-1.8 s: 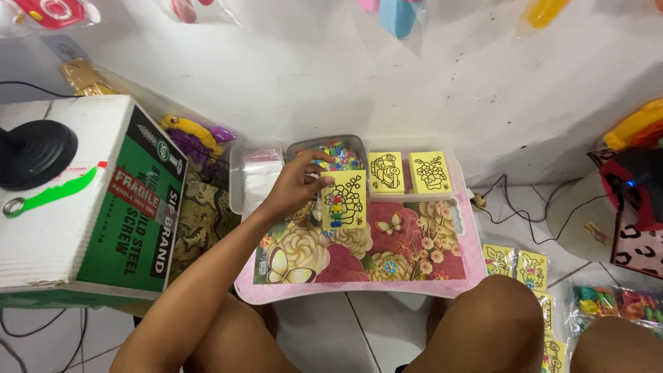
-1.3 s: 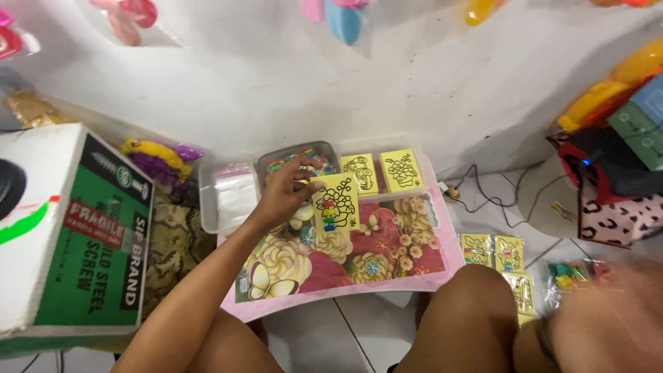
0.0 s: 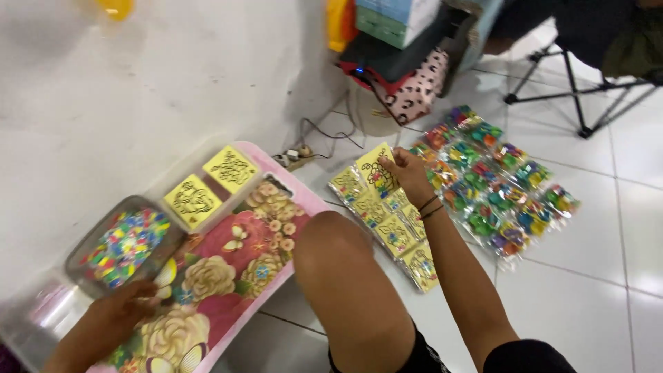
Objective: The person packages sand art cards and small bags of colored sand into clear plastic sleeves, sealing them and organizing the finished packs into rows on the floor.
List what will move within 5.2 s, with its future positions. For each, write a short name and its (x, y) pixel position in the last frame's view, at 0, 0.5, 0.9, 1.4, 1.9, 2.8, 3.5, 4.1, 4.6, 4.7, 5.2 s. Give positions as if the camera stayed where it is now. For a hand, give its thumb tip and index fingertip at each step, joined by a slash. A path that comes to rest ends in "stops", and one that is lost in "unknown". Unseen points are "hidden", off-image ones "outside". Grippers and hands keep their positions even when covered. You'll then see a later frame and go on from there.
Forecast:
sealed yellow flower sand art pack: (379, 170) (436, 214) (427, 217) (416, 225) (414, 225) (423, 231) (423, 231) (423, 231) (423, 231) hidden hidden
left hand: (151, 307)/(154, 293) (127, 327)/(128, 317) (109, 328)/(107, 317) (120, 329)/(126, 314) (127, 326)/(129, 313) (134, 320)/(135, 312) (138, 320)/(136, 312) (138, 324)/(136, 316) (135, 326)/(134, 317) (119, 329)/(119, 319) (37, 366)/(27, 340)
right hand: (383, 160)/(387, 163) (446, 208)/(442, 207) (438, 211)/(438, 208) (421, 217)/(422, 217) (400, 235)/(408, 217) (384, 260)/(382, 242) (387, 257)/(379, 243) (384, 264)/(379, 239) (356, 212)/(352, 193) (328, 197)/(322, 177) (144, 282)/(148, 261)

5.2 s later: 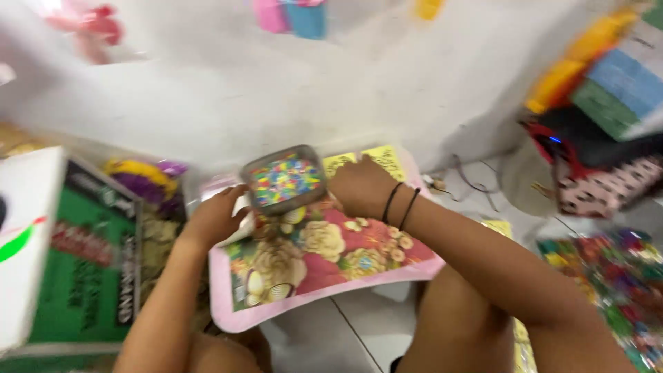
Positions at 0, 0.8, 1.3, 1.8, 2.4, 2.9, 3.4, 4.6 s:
clear plastic sleeve: hidden (248, 191) (251, 195) (247, 195) (282, 163) (318, 168) (315, 170) (314, 176)
left hand: (243, 211)/(245, 191) (251, 217)/(255, 202) (261, 211)/(259, 205) (247, 209)/(248, 208) (272, 180)/(274, 171) (299, 198)/(312, 177) (309, 176)/(302, 162) (310, 184)/(310, 181)
right hand: (339, 206)/(348, 193) (364, 227)/(367, 223) (367, 224)/(368, 219) (359, 223)/(364, 214) (322, 189)/(331, 179) (337, 161)/(338, 159) (333, 165)/(335, 165) (328, 170)/(321, 173)

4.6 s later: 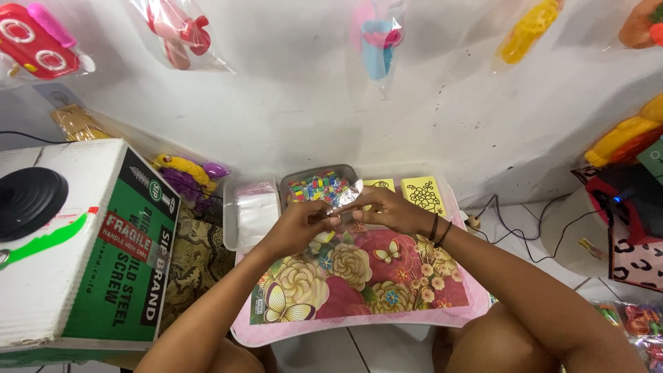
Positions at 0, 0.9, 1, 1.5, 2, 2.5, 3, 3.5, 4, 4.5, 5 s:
yellow flower sand art card: (423, 195) (423, 195) (423, 195) (423, 195) (423, 195) (423, 195) (423, 195) (428, 192) (430, 192) (392, 193) (385, 185)
clear plastic sleeve: (340, 216) (342, 246) (344, 237) (333, 230) (329, 227) (328, 216) (328, 221) (334, 217) (336, 219) (331, 223) (330, 219)
left hand: (336, 223)/(335, 219) (336, 223)/(339, 217) (338, 235)/(339, 217) (332, 234)/(339, 206) (320, 229)/(331, 204) (309, 223)/(323, 199) (312, 226)/(332, 201) (321, 227)/(335, 203) (324, 227)/(336, 205) (319, 228)/(332, 206) (316, 227)/(327, 204)
right hand: (356, 213)/(347, 213) (349, 206)/(354, 247) (353, 201)/(351, 230) (352, 200)/(337, 212) (349, 205)/(358, 227) (370, 176)/(363, 190) (405, 203)/(415, 190) (409, 210)/(415, 198) (417, 208)/(418, 202) (398, 186)/(386, 187) (395, 187)/(374, 159)

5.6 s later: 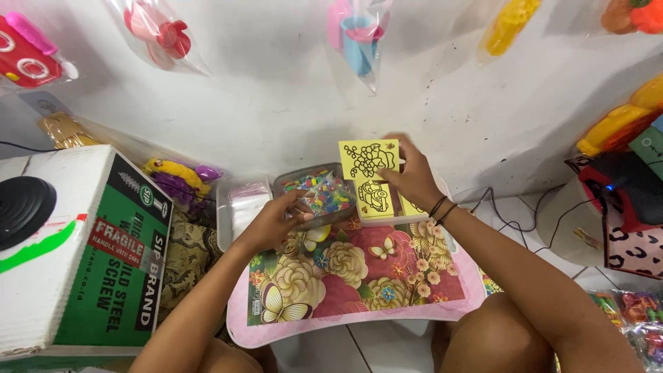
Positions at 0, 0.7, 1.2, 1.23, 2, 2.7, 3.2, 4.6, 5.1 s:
yellow flower sand art card: (370, 160) (372, 162) (368, 168) (368, 168) (355, 180) (346, 195) (337, 204) (321, 211) (318, 220)
clear plastic sleeve: (316, 207) (318, 207) (316, 207) (316, 207) (311, 210) (316, 216) (319, 227) (325, 225) (327, 226)
left hand: (309, 217)/(312, 196) (310, 217)/(312, 198) (308, 218)/(307, 197) (308, 218)/(307, 197) (316, 215)/(300, 202) (319, 211)/(316, 210) (321, 226)/(320, 218) (324, 215)/(323, 210) (325, 214)/(324, 209)
right hand: (380, 170)/(384, 140) (377, 165)/(378, 158) (380, 164)/(387, 148) (379, 164)/(387, 149) (368, 179)/(377, 171) (361, 189)/(359, 179) (354, 199)/(346, 182) (345, 202)/(339, 186) (342, 204)/(337, 198)

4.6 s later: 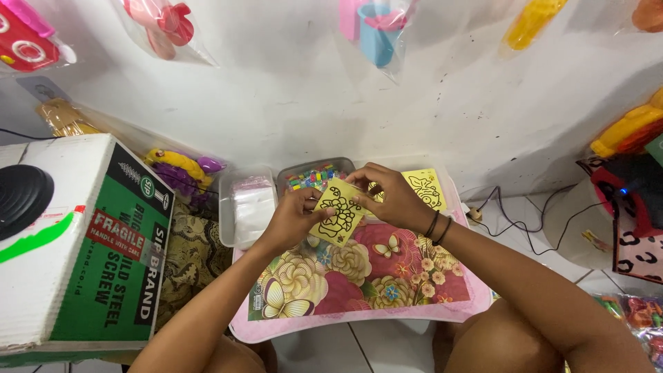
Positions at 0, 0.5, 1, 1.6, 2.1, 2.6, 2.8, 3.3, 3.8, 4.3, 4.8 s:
yellow flower sand art card: (338, 211) (334, 221) (334, 230) (335, 227) (311, 218) (267, 214) (268, 215) (270, 219) (285, 217) (307, 217) (311, 218)
clear plastic sleeve: (333, 222) (334, 222) (336, 226) (338, 223) (314, 212) (268, 207) (270, 208) (273, 213) (289, 211) (311, 211) (317, 211)
small bag of colored sand: hidden hidden hidden hidden hidden hidden hidden hidden (347, 191) (358, 194) (371, 202)
left hand: (332, 212)/(330, 206) (333, 210)/(332, 205) (336, 214)/(333, 206) (335, 227)/(337, 204) (313, 219)/(311, 194) (263, 207)/(261, 186) (264, 211)/(260, 188) (264, 217)/(266, 196) (279, 214)/(283, 194) (303, 212)/(305, 192) (307, 210)/(312, 191)
right hand: (354, 199)/(348, 183) (351, 201)/(346, 195) (350, 209)/(344, 199) (353, 206)/(349, 198) (364, 181)/(362, 176) (364, 203)/(358, 199) (353, 199)/(354, 201) (351, 204)/(365, 198) (349, 194)/(343, 191) (366, 188)/(362, 186) (379, 199)/(369, 189)

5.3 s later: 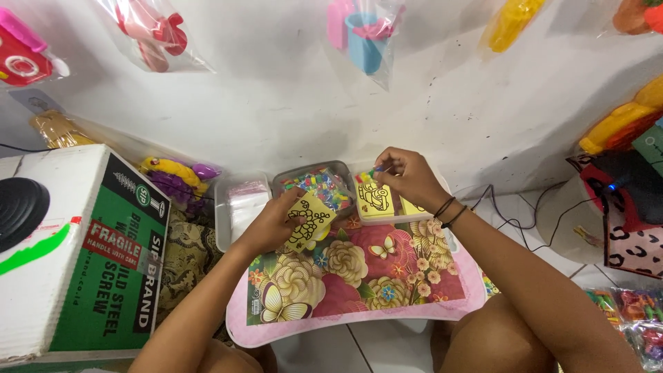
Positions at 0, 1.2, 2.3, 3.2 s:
yellow flower sand art card: (307, 221) (323, 235) (330, 208) (331, 213)
clear plastic sleeve: (312, 214) (329, 231) (337, 206) (338, 210)
small bag of colored sand: (369, 174) (347, 210) (334, 216) (337, 226)
left hand: (304, 220)/(307, 199) (317, 233)/(331, 203) (311, 215)/(315, 206) (318, 233)/(322, 230)
right hand: (379, 175)/(377, 167) (350, 221)/(355, 213) (344, 217)/(353, 211) (348, 221)/(348, 208)

